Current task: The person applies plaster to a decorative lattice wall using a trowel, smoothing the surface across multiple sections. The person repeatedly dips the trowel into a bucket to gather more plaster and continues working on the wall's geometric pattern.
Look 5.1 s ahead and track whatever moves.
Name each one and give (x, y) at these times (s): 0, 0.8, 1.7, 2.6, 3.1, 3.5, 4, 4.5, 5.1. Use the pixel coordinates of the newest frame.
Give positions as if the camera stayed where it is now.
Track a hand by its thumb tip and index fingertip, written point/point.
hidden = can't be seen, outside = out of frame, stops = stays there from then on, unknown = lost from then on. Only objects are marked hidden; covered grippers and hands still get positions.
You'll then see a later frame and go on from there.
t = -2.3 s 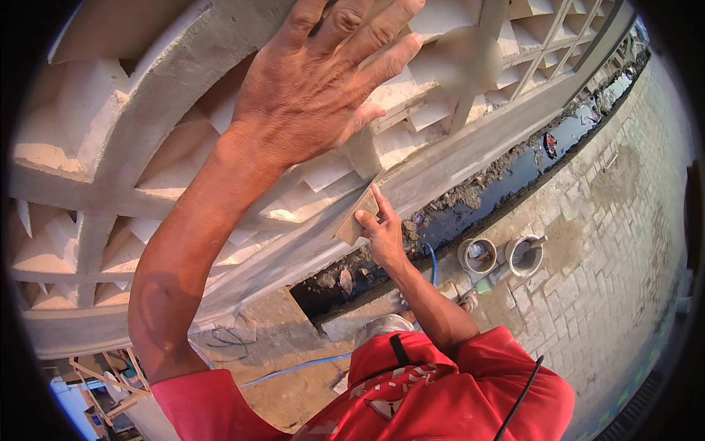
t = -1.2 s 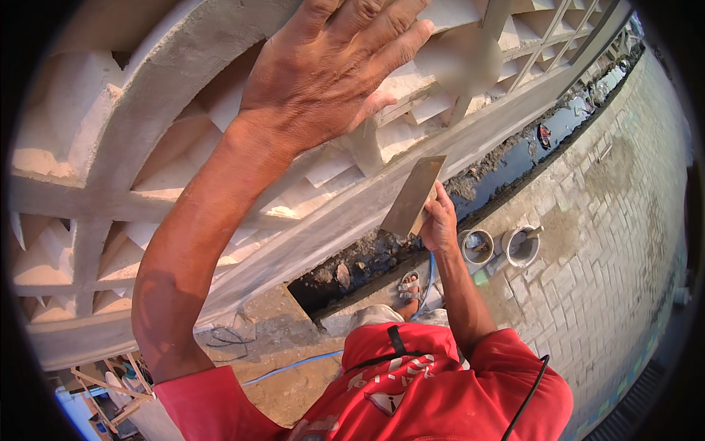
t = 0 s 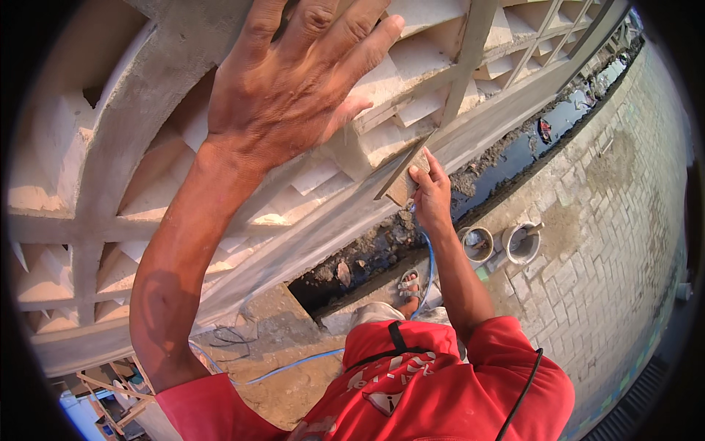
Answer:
rectangular steel trowel with wooden handle: (403, 176) (404, 163) (368, 200) (415, 185) (404, 191) (390, 200) (400, 212) (431, 179) (398, 175)
left hand: (382, 89)/(393, 29) (376, 84)/(374, 25) (364, 85)/(364, 32) (380, 73)/(374, 15) (387, 77)/(370, 9) (388, 78)/(380, 6) (388, 81)/(376, 10) (360, 88)/(380, 18) (365, 87)/(377, 18)
right hand: (412, 169)/(418, 147) (414, 156)/(421, 137) (374, 196)/(381, 173) (429, 182)/(425, 167) (417, 185)/(414, 172) (405, 193)/(398, 182) (412, 205)/(400, 195) (445, 178)/(441, 161) (409, 167)/(412, 152)

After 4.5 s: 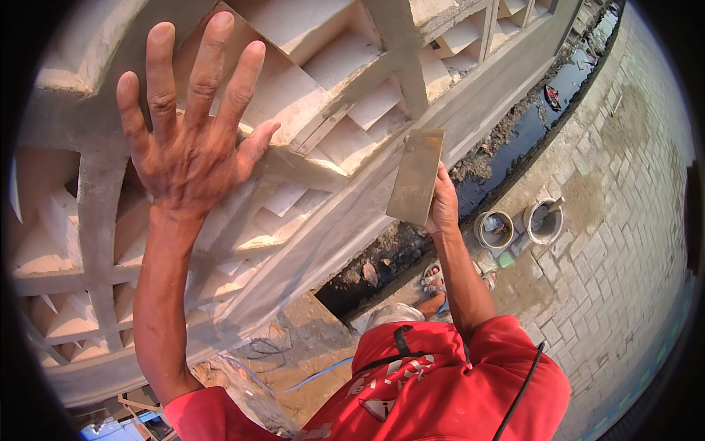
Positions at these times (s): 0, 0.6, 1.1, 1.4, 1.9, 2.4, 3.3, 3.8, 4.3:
rectangular steel trowel with wooden handle: (416, 176) (379, 179) (398, 181) (356, 187) (400, 176) (384, 201) (379, 168) (415, 181) (410, 153)
right hand: (429, 173)/(425, 154) (386, 169)/(391, 152) (408, 169)/(413, 150) (365, 178)/(372, 160) (410, 165)/(414, 149) (391, 192)/(396, 172) (391, 158)/(396, 142) (431, 176)/(428, 158) (424, 142)/(423, 126)

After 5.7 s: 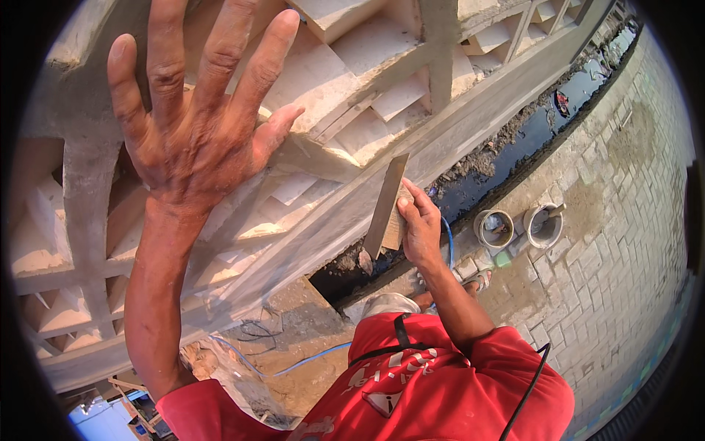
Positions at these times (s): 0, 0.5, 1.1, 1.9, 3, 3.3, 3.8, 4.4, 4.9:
rectangular steel trowel with wooden handle: (388, 207) (422, 161) (366, 227) (433, 142) (415, 173) (399, 154) (401, 165) (432, 146) (434, 153)
right hand: (402, 200)/(398, 181) (437, 153)/(434, 136) (376, 219)/(373, 199) (442, 133)/(445, 115) (423, 164)/(425, 142) (412, 151)/(418, 131) (413, 158)/(418, 136) (439, 140)/(441, 122) (441, 145)/(442, 125)

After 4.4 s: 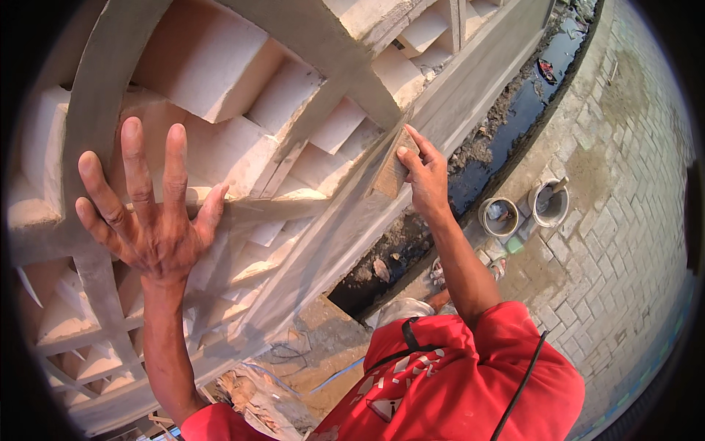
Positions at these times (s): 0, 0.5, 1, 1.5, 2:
rectangular steel trowel with wooden handle: (393, 161) (398, 168) (388, 218) (422, 171) (404, 164)
left hand: (220, 180)/(181, 125) (217, 182)/(179, 128) (226, 178)/(185, 124) (210, 168)/(175, 141) (210, 159)/(180, 140)
right hand: (398, 155)/(400, 133) (400, 160)/(402, 136) (393, 213)/(389, 190) (419, 160)/(417, 143) (403, 153)/(398, 134)

